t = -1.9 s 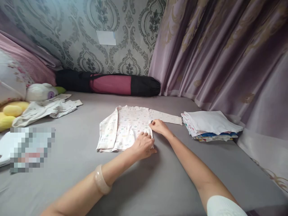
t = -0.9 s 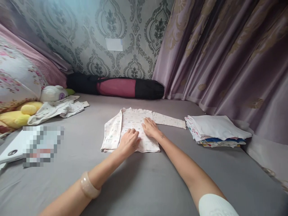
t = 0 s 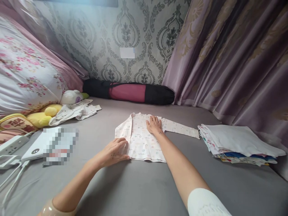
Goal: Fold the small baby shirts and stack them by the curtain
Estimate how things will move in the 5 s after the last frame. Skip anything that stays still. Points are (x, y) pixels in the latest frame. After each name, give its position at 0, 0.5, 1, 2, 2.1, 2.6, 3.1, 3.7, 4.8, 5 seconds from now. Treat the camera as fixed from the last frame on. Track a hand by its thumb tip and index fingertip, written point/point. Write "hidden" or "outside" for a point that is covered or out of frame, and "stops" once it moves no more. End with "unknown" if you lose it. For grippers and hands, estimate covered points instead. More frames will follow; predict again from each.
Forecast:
left hand: (128, 157)/(128, 147) (122, 154)/(125, 150) unknown
right hand: (148, 120)/(151, 116) (134, 122)/(135, 118) (131, 118)/(134, 115) stops

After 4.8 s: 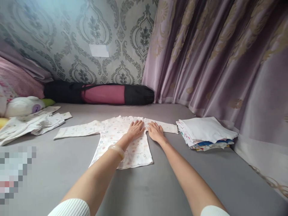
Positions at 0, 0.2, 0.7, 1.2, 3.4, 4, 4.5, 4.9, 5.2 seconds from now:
left hand: (144, 128)/(145, 123) (144, 126)/(145, 122) (145, 123)/(144, 120) (144, 124)/(144, 121) (129, 121)/(130, 119) (111, 120)/(113, 120) (106, 117)/(111, 120) (112, 123)/(111, 120) (111, 125)/(112, 120)
right hand: (149, 127)/(148, 124) (151, 126)/(151, 122) (168, 127)/(166, 125) (170, 125)/(169, 125) unknown

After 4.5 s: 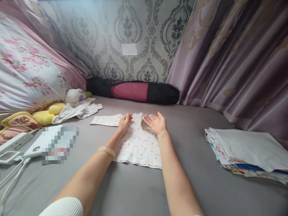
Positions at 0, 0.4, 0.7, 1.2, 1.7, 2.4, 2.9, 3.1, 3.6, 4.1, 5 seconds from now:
left hand: (129, 112)/(133, 116) (133, 119)/(133, 116) (133, 120)/(134, 116) (133, 118)/(133, 116) (135, 119)/(134, 114) (136, 120)/(137, 119) (142, 122)/(144, 119) (144, 124)/(146, 119) (144, 123)/(144, 118) (144, 123)/(143, 118) unknown
right hand: (157, 112)/(152, 113) (155, 113)/(151, 112) (144, 121)/(142, 117) (139, 125)/(140, 120) (146, 123)/(152, 119) (155, 123)/(161, 119) (152, 121)/(157, 116) (147, 121)/(149, 116) (148, 121)/(150, 116) (152, 122)/(155, 117) (157, 122)/(163, 118)

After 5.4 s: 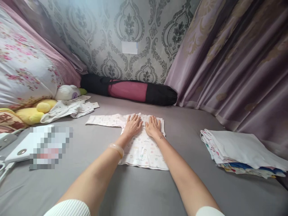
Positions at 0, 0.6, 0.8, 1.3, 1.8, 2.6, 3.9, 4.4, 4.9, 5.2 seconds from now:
left hand: (141, 122)/(141, 118) (137, 121)/(138, 117) (133, 121)/(134, 114) (132, 120)/(133, 113) (124, 113)/(128, 112) (112, 112)/(115, 113) unknown
right hand: (147, 122)/(151, 117) (143, 122)/(146, 116) (137, 120)/(140, 115) (136, 119)/(139, 114) (130, 120)/(132, 115) (126, 122)/(128, 117) unknown

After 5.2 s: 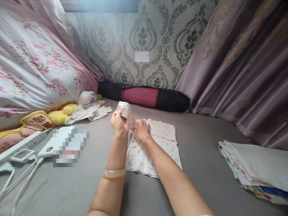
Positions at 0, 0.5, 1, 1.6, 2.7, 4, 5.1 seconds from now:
left hand: (122, 109)/(119, 112) (136, 111)/(135, 112) (155, 121)/(158, 122) (139, 127)/(141, 121) (147, 130)/(149, 126) (148, 126)/(142, 122) (138, 121)/(137, 118)
right hand: (136, 128)/(138, 122) (158, 128)/(155, 126) (164, 127)/(156, 129) (161, 130)/(161, 129) (171, 132)/(171, 127) (160, 132)/(163, 127) (161, 132)/(165, 128)

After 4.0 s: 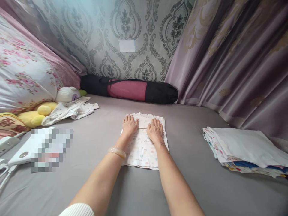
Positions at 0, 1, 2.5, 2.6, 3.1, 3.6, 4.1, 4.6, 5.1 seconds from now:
left hand: (137, 119)/(132, 116) (128, 116)/(127, 113) (140, 130)/(139, 123) (137, 131)/(137, 124) (136, 136)/(136, 127) (137, 156)/(140, 142) (130, 151)/(130, 138) (119, 151)/(118, 143) (121, 159)/(121, 157)
right hand: (150, 124)/(153, 119) (151, 125)/(155, 120) (149, 130)/(149, 124) (151, 132)/(151, 125) (152, 137)/(152, 128) (147, 156)/(145, 143) (158, 154)/(153, 144) (172, 153)/(169, 150) (166, 162)/(164, 161)

